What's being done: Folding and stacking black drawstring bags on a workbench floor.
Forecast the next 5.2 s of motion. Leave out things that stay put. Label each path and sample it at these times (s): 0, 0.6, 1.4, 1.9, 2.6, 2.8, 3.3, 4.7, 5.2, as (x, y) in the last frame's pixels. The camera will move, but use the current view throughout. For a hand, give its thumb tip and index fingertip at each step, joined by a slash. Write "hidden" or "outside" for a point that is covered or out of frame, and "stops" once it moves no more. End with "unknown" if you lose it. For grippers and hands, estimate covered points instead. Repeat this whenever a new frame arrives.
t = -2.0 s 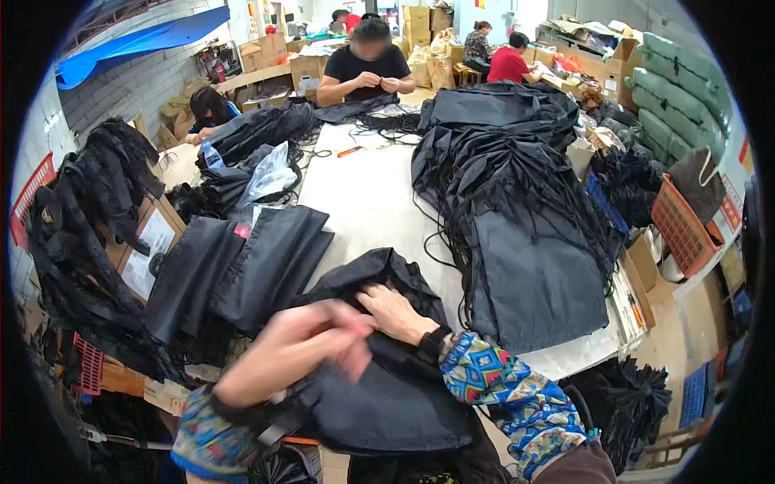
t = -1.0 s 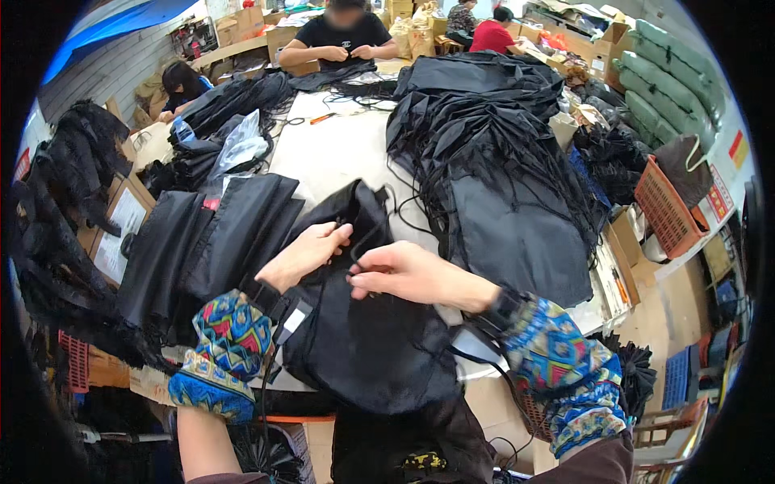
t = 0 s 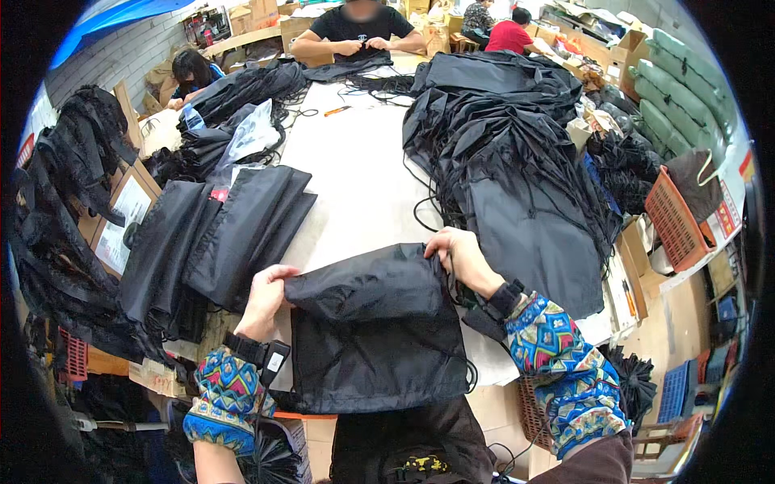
stack of folded black bags: (252, 236) (252, 236) (252, 236) (252, 236) (252, 236) (252, 236) (252, 236) (323, 294) (297, 255)
left hand: (287, 282)/(298, 274) (356, 280)/(362, 271) (370, 311)/(394, 293) (349, 340)/(363, 314) (306, 328)/(295, 334) (334, 311)/(317, 283) (359, 323)/(347, 310) (297, 280)/(296, 278) (261, 292)/(273, 270)
right hand: (439, 247)/(430, 251) (463, 331)/(455, 319) (467, 351)/(445, 331) (441, 349)/(433, 337) (436, 303)/(433, 305) (442, 299)/(441, 303) (435, 302)/(441, 287) (339, 308)/(351, 288) (345, 299)/(342, 240)

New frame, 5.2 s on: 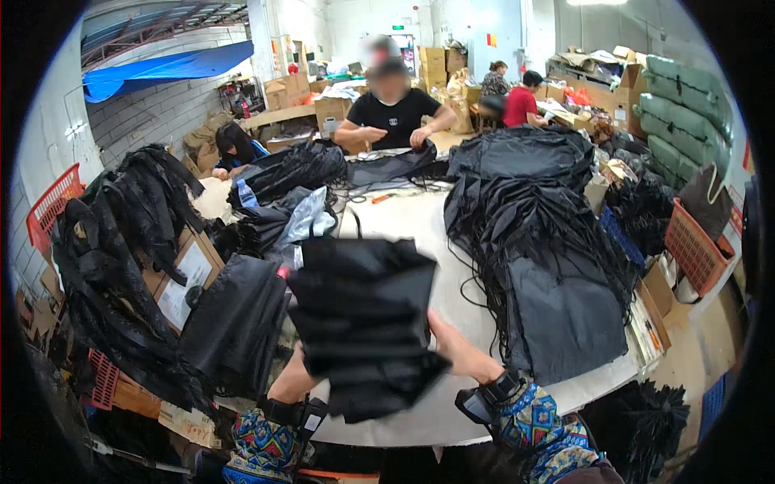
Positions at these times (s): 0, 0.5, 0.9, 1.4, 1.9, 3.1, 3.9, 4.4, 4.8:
stack of folded black bags: (366, 327) (372, 331) (406, 322) (205, 319) (233, 300) (242, 306) (245, 308) (240, 313) (240, 313)
left hand: (328, 358)/(338, 339) (374, 194)/(393, 191) (353, 272)/(357, 258) (199, 315)/(195, 297) (211, 311)/(217, 289) (238, 306)/(225, 281) (259, 340)/(233, 290) (264, 347)/(235, 296) (263, 347)/(235, 295)
right hand: (409, 362)/(406, 315) (402, 376)/(400, 317) (421, 366)/(424, 325) (234, 343)/(239, 305) (234, 313)/(246, 305) (263, 315)/(278, 297) (285, 323)/(284, 310) (302, 328)/(304, 326) (363, 290)/(371, 292)

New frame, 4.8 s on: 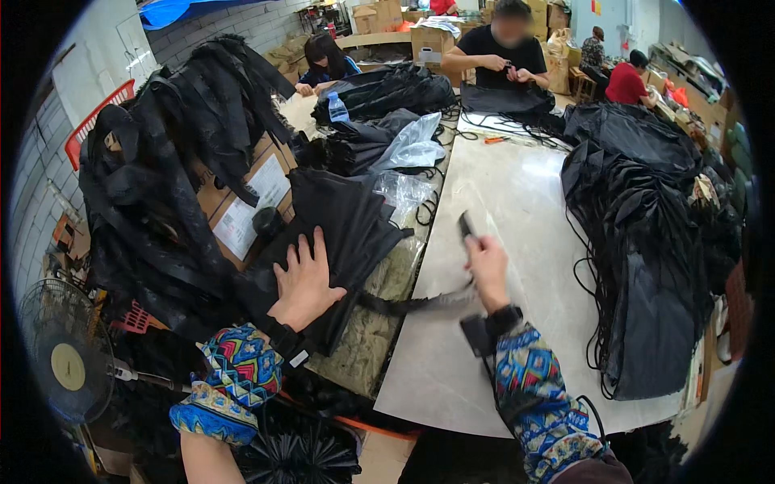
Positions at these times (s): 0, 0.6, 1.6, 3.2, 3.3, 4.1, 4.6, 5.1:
stack of folded black bags: (327, 252) (327, 252) (314, 264) (382, 278) (382, 279) (372, 275) (362, 274) (358, 273)
frayed black fabric strip: (430, 301) (282, 198) (291, 214) (306, 281) (313, 273) (293, 248) (303, 226) (339, 244)
left hand: (339, 293)/(314, 228) (359, 285)/(328, 240) (293, 258)/(274, 251) (364, 309)/(351, 293) (345, 295)/(343, 293) (313, 269)/(316, 270) (313, 193)/(322, 194) (329, 261)/(337, 254)
right hand: (467, 243)/(473, 246) (274, 172)/(279, 175) (312, 202)/(308, 222) (337, 252)/(343, 258) (340, 256)/(348, 264) (322, 247)/(324, 247) (316, 234)/(316, 253) (326, 216)/(334, 245)

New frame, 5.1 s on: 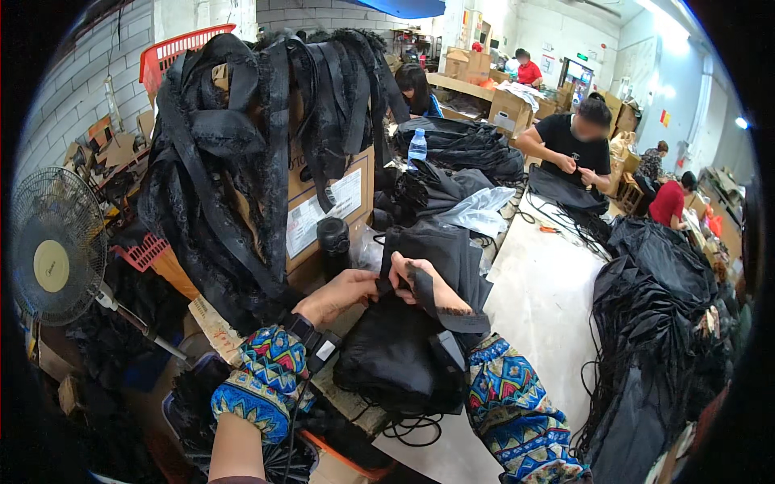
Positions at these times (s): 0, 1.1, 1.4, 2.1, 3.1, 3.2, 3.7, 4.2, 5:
stack of folded black bags: (412, 317) (415, 314) (417, 315) (505, 353) (508, 380) (503, 380) (521, 396) (518, 410) (512, 420)
frayed black fabric strip: (418, 288) (400, 296) (416, 286) (505, 331) (510, 362) (502, 360) (517, 377) (524, 389) (512, 414)
left hand: (376, 292)/(385, 288) (387, 281)/(395, 283) (357, 266)/(360, 273) (486, 322)/(486, 332) (499, 350)/(505, 337) (489, 346)/(494, 333) (506, 334)/(514, 347) (528, 356)/(524, 361) (474, 353)/(478, 377)
right hand: (397, 252)/(392, 281) (396, 281)/(386, 264) (436, 276)/(432, 271) (530, 360)/(509, 353) (547, 367)/(527, 378) (548, 375)/(536, 379) (628, 346)/(603, 361) (593, 316)/(575, 321) (573, 402)/(559, 406)

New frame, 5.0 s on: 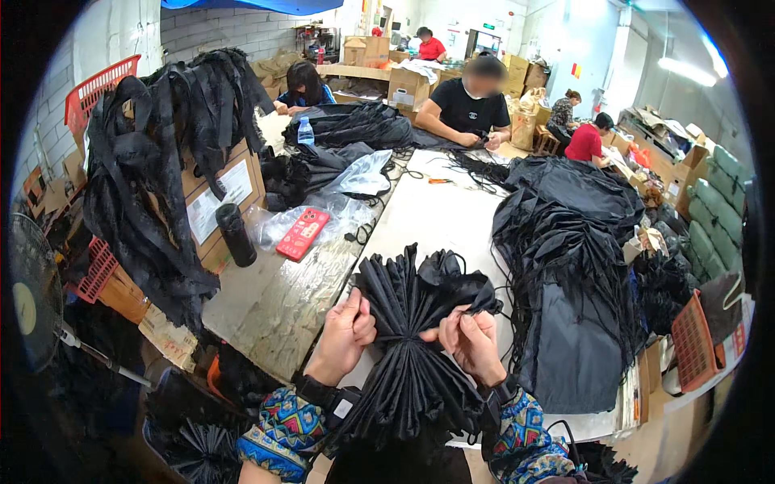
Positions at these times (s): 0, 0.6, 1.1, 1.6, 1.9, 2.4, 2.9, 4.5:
stack of folded black bags: (406, 342) (402, 341) (399, 345) (400, 344) (403, 346) (412, 364) (410, 357) (399, 359)
frayed black fabric strip: (403, 336) (400, 333) (396, 335) (389, 322) (402, 338) (412, 364) (420, 342) (399, 353)
left hand: (353, 287)/(363, 308) (309, 291)/(340, 286) (358, 318)/(368, 314) (376, 331)/(384, 323) (359, 303)/(374, 319) (374, 316)/(373, 335) (419, 332)/(421, 321) (351, 314)/(352, 322)
right hand: (462, 316)/(448, 322) (439, 301)/(427, 310) (433, 286)/(429, 273) (413, 335)/(406, 325) (441, 314)/(422, 321) (467, 358)/(450, 362) (419, 347)/(414, 340) (427, 371)/(421, 364)

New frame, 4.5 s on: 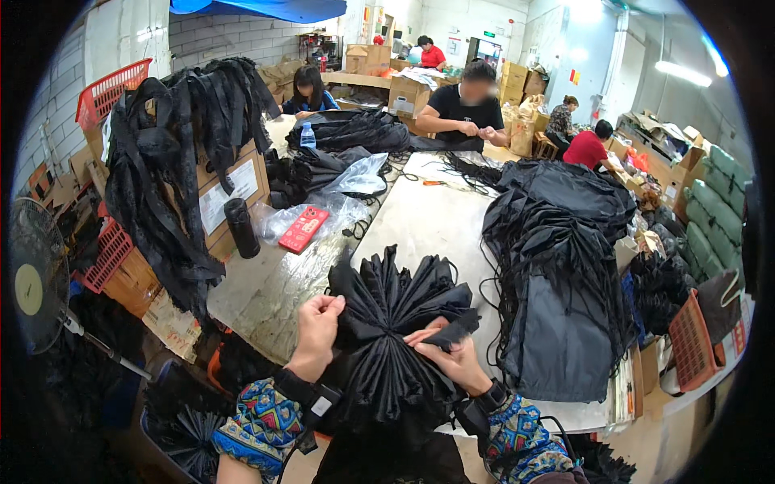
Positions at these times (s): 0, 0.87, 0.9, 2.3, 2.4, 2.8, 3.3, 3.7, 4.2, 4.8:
stack of folded black bags: (390, 339) (389, 278) (386, 275) (357, 310) (353, 312) (367, 305) (374, 308) stops
left hand: (347, 298)/(347, 306) (345, 279)/(359, 279) (342, 280)/(356, 279) (225, 380)/(244, 390) (209, 402)/(231, 406) (335, 476)/(340, 473) (343, 410)/(360, 412) (342, 410)/(350, 409) (338, 414)/(342, 412) (326, 381)/(328, 369)
right hand: (415, 349)/(409, 342) (445, 265)/(422, 259) (441, 266)/(422, 259) (406, 335)/(399, 303) (404, 334)/(397, 305) (361, 423)/(353, 407) (343, 444)/(339, 432) (363, 427)/(356, 408) (390, 343)/(385, 333) (397, 342)/(400, 333)

